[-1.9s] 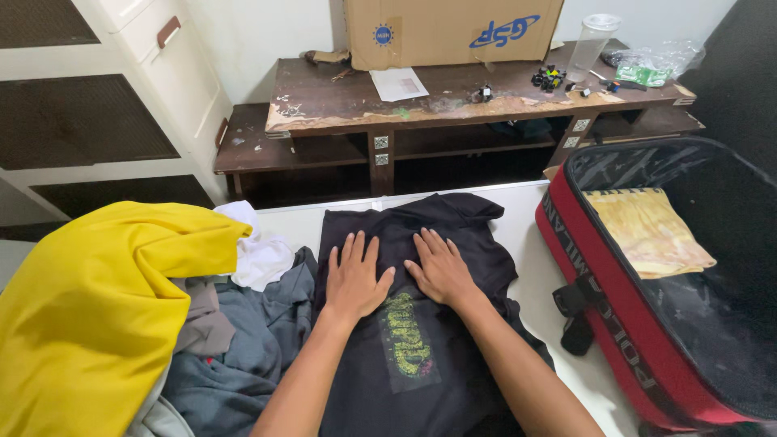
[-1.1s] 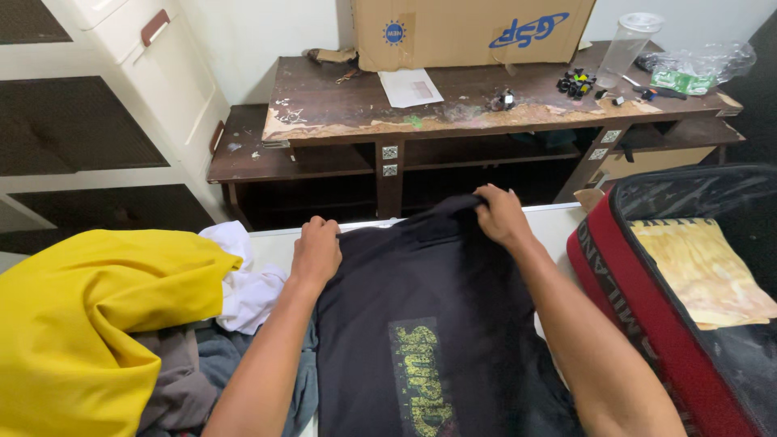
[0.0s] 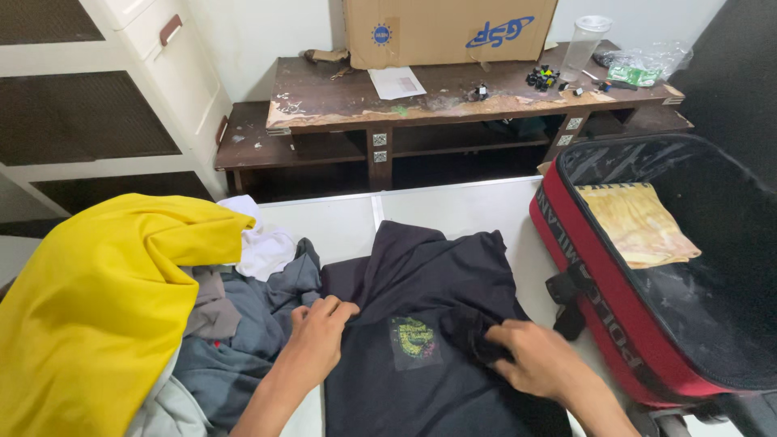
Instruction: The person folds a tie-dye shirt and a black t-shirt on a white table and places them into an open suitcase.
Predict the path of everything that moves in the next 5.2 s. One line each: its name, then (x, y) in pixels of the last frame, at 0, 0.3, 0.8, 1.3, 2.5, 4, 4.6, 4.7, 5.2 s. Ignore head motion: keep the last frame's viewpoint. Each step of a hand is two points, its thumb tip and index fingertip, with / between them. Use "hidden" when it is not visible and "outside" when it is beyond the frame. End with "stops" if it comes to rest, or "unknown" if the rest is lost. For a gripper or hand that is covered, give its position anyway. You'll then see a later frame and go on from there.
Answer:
black t-shirt with green print: (431, 334) (421, 334) (411, 310) (429, 309) (422, 310) (432, 343) (423, 367) (424, 369) (423, 375)
left hand: (335, 329)/(354, 310) (340, 319)/(345, 302) (328, 245)/(334, 231) (322, 220)/(326, 209) (399, 230)/(380, 228) (433, 236)/(429, 219) (428, 271)/(433, 260) (433, 279)/(436, 264) (360, 239)/(361, 226)
right hand: (491, 367)/(486, 328) (429, 306)/(436, 269) (399, 256)/(388, 238) (443, 246)/(430, 238) (459, 279)/(465, 262) (440, 261)/(450, 252) (430, 276)/(449, 247) (430, 275)/(448, 247) (469, 351)/(457, 323)

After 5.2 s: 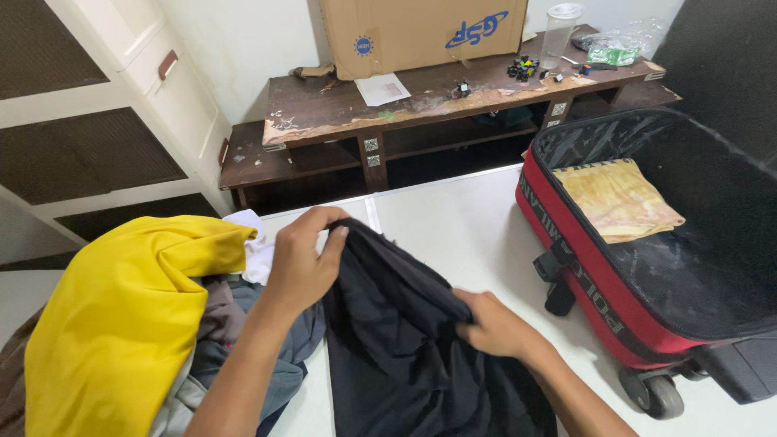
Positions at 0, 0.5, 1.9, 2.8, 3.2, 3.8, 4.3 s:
black t-shirt with green print: (413, 352) (403, 360) (411, 300) (402, 340) (400, 348) (399, 353) (404, 355)
left hand: (343, 230)/(344, 219) (290, 255)/(291, 248) (244, 206)/(246, 199) outside/(280, 429) (305, 431)/(290, 413) (274, 393)/(272, 376) (252, 416)/(264, 385)
right hand: (459, 330)/(447, 306) (486, 409)/(477, 364) (522, 269)/(512, 264) (547, 411)/(540, 372) (521, 359)/(540, 364) (527, 288)/(530, 284) (565, 329)/(566, 312)

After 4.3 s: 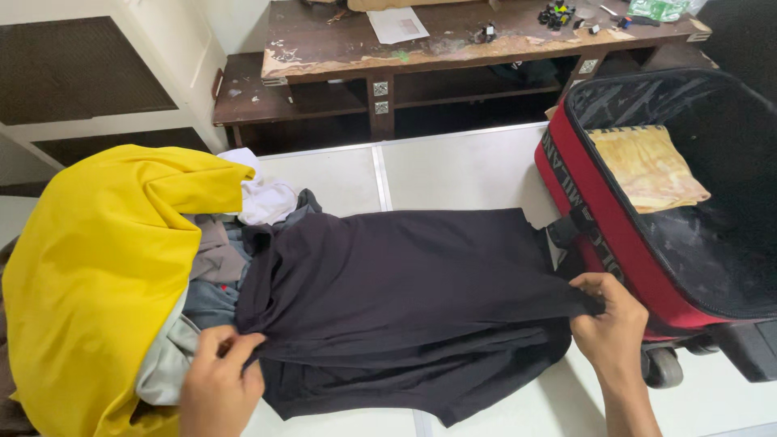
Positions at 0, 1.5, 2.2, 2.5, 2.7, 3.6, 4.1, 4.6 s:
black t-shirt with green print: (407, 313) (421, 314) (418, 312) (415, 309) (418, 304) (462, 196) (430, 295) (408, 277)
left hand: (248, 364)/(260, 335) (322, 227)/(308, 231) (324, 216)/(311, 227) (311, 213)/(306, 218) (305, 206)/(315, 207) (105, 158)/(102, 148) (259, 328)/(251, 322) (316, 335)/(284, 314)
right hand: (574, 297)/(578, 280) (536, 236)/(548, 237) (504, 209)/(516, 218) (519, 204)/(527, 207) (537, 191)/(537, 197) outside (460, 137)/(466, 136) (408, 167)/(409, 150)

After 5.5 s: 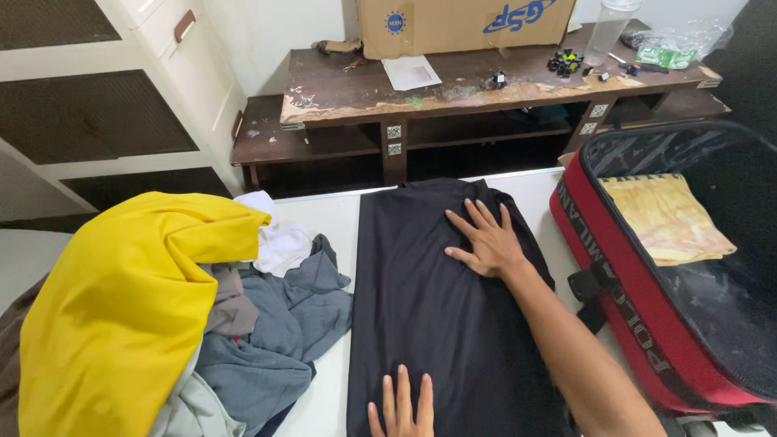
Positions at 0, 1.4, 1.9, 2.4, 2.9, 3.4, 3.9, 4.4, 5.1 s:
black t-shirt with green print: (443, 316) (451, 316) (448, 299) (446, 289) (451, 285) (454, 283) (453, 280) (448, 278) (456, 271)
left hand: (446, 419)/(410, 361) (414, 298)/(390, 261) (414, 295)/(390, 256) (414, 297)/(390, 257) (432, 217)/(423, 199) (436, 232)/(436, 229) (440, 228)/(434, 235) (438, 226)/(434, 229) (428, 179)/(423, 183)
right hand: (446, 253)/(451, 214) (464, 263)/(477, 233) (424, 207)/(428, 194) (464, 174)/(463, 171) (461, 170)/(465, 155) (480, 218)/(478, 213) (444, 226)/(455, 212) (506, 163)/(513, 164) (504, 182)/(507, 175)

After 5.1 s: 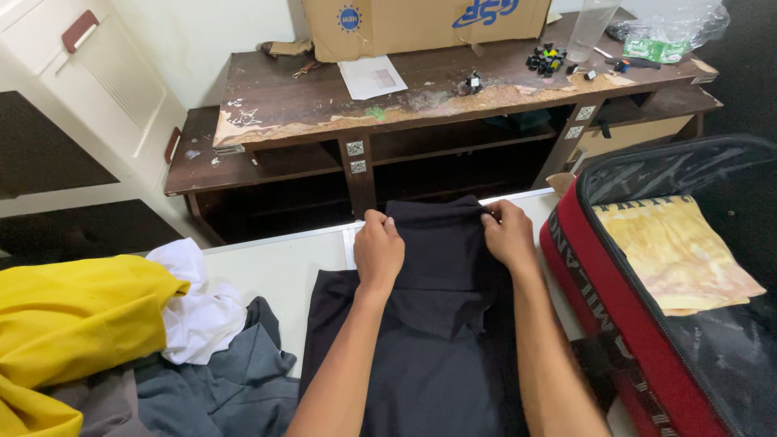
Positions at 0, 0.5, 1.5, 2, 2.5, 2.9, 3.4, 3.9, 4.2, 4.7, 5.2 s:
black t-shirt with green print: (431, 334) (433, 332) (445, 422) (439, 422) (436, 392) (440, 402) (440, 406) (436, 394) (429, 389) outside outside
left hand: (392, 221)/(387, 224) (400, 214)/(389, 200) (391, 398)/(418, 381) (395, 350)/(390, 344) (398, 300)/(365, 275) (408, 317)/(377, 266) (409, 359)/(414, 351) (449, 339)/(441, 296) (424, 338)/(400, 286) outside/(412, 373) outside
right hand: (486, 217)/(490, 207) (485, 220)/(499, 195) (532, 351)/(510, 334) (493, 328)/(513, 339) (502, 286)/(509, 269) (495, 290)/(512, 277) (522, 342)/(512, 326) (452, 306)/(451, 281) (471, 304)/(477, 271) (455, 416)/(458, 362) outside/(506, 414)

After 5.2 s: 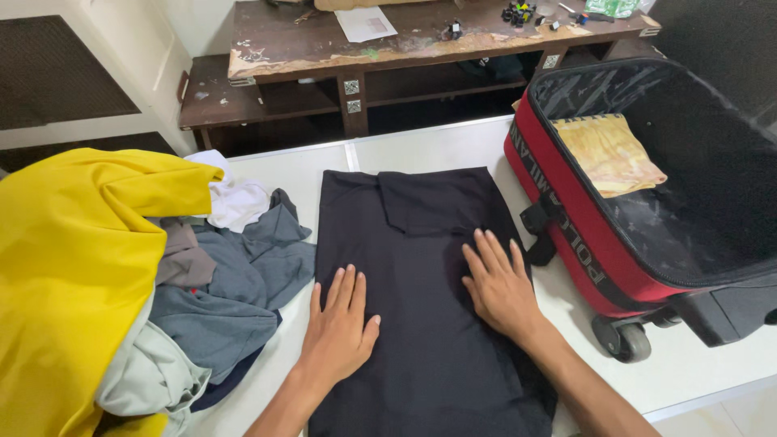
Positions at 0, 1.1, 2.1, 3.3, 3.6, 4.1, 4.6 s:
black t-shirt with green print: (425, 303) (400, 232) (400, 253) (408, 266) (408, 268) (409, 266) (407, 262)
left hand: (379, 319)/(362, 274) (376, 197)/(350, 165) (403, 351)/(406, 332) (462, 432)/(459, 425) (422, 414)/(426, 391) (418, 395)/(424, 365) (452, 377)/(448, 369)
right hand: (459, 285)/(464, 246) (408, 185)/(430, 152) (425, 331)/(421, 319) (428, 340)/(431, 336) (443, 377)/(443, 363) (453, 343)/(448, 342) (457, 381)/(468, 382)

